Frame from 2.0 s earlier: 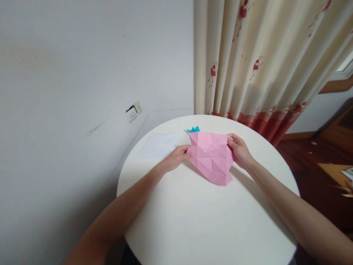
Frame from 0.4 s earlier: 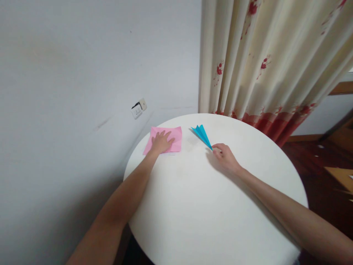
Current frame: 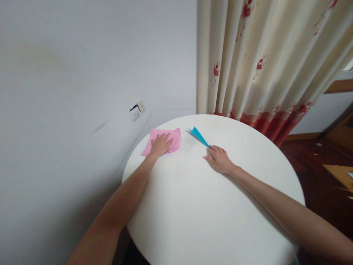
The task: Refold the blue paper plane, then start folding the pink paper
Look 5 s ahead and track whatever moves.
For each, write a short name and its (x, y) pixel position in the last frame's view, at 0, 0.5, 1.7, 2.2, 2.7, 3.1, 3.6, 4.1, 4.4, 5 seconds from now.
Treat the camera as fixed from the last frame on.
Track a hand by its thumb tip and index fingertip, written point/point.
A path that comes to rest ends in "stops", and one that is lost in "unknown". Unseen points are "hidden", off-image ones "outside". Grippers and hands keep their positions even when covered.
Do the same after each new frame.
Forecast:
blue paper plane sheet: (199, 136) (202, 137) (209, 165) (210, 168) (208, 166) (207, 162) (215, 165) (209, 165) (208, 158) (209, 159)
left hand: (172, 140)/(170, 134) (189, 145)/(191, 135) (204, 158)/(208, 148) (200, 158)/(206, 147) (198, 154)/(204, 148) (199, 150)/(197, 148) (192, 148)/(189, 150) (187, 143)/(188, 142) (194, 145)/(191, 138) (192, 144)/(190, 136)
right hand: (206, 156)/(206, 152) (221, 142)/(220, 142) (208, 153)/(208, 148) (208, 156)/(207, 149) (206, 159)/(208, 147) (212, 152)/(209, 145) (222, 145)/(221, 148) (225, 143)/(224, 142) (220, 143)/(218, 139) (221, 143)/(219, 137)

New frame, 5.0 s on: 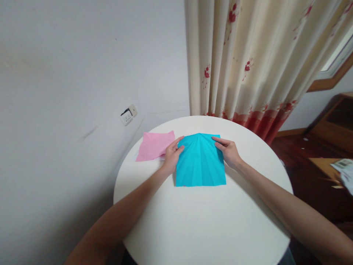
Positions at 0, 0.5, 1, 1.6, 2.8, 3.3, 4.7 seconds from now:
blue paper plane sheet: (200, 161) (200, 160) (201, 161) (200, 161) (200, 169) (169, 149) (148, 146)
left hand: (186, 146)/(184, 138) (190, 148)/(185, 137) (190, 150)/(186, 141) (184, 144)/(183, 142) (186, 148)/(183, 144) (161, 131)/(159, 128) (188, 151)/(187, 141)
right hand: (214, 143)/(212, 138) (212, 144)/(212, 138) (213, 144)/(213, 139) (213, 144)/(212, 139) (211, 149)/(209, 146) (212, 146)/(211, 144) (205, 155)/(201, 150)

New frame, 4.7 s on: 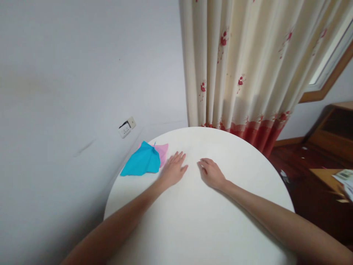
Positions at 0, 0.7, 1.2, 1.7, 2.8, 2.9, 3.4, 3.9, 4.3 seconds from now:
blue paper plane sheet: (143, 160) (143, 160) (141, 157) hidden (200, 179) (200, 181) (195, 186) stops
left hand: (185, 164)/(184, 154) (186, 171)/(187, 162) (149, 172)/(155, 157) unknown
right hand: (202, 168)/(198, 164) (200, 169)/(198, 162) (201, 169)/(198, 160) (200, 168)/(198, 160) (197, 173)/(201, 161) (195, 176)/(197, 163) (195, 178)/(192, 166) unknown

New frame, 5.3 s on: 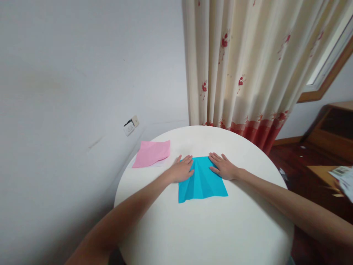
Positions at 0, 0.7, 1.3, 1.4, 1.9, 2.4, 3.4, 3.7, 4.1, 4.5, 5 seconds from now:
blue paper plane sheet: (201, 178) (199, 178) (198, 168) stops
left hand: (197, 172)/(196, 161) (200, 175)/(198, 158) (197, 163)/(196, 151) (197, 162)/(196, 150) unknown
right hand: (210, 168)/(208, 156) (197, 167)/(196, 156) (196, 159)/(196, 150) stops

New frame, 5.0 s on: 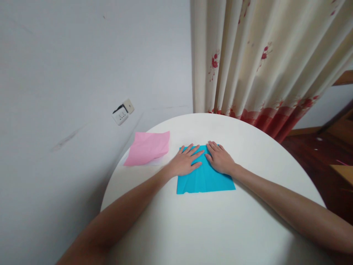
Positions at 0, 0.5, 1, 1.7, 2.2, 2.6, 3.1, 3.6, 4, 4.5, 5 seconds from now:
blue paper plane sheet: (204, 171) (204, 171) (206, 169) (212, 167) (212, 174) (217, 186) (218, 186) (218, 189) (216, 188) (210, 181) (194, 178)
left hand: (202, 164)/(204, 151) (202, 162)/(204, 150) (202, 163)/(204, 150) (200, 161)/(201, 152) (196, 151)/(198, 145) (203, 166)/(206, 154) (204, 166)/(202, 167) (204, 170)/(206, 148) (202, 164)/(208, 160) (200, 155)/(198, 154) (192, 151)/(196, 147)
right hand: (206, 155)/(207, 144) (209, 151)/(210, 144) (217, 143)/(218, 139) (221, 142)/(217, 131) (218, 144)/(213, 136) (212, 152)/(208, 152) (212, 146)/(206, 149) (210, 149)/(203, 143) (209, 149)/(203, 147) (210, 146)/(205, 145) (200, 166)/(196, 149)

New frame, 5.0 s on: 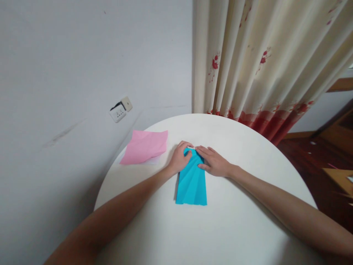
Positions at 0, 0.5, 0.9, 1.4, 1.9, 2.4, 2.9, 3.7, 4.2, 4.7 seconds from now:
left hand: (189, 152)/(194, 148) (202, 166)/(206, 156) (202, 168)/(202, 153) (197, 162)/(197, 149) (199, 164)/(201, 151) (202, 164)/(201, 150) (202, 165)/(201, 149) unknown
right hand: (198, 167)/(194, 149) (200, 164)/(200, 145) (204, 156)/(204, 144) (199, 163)/(196, 150) (201, 156)/(200, 146) (202, 158)/(200, 148) (201, 160)/(199, 148) unknown

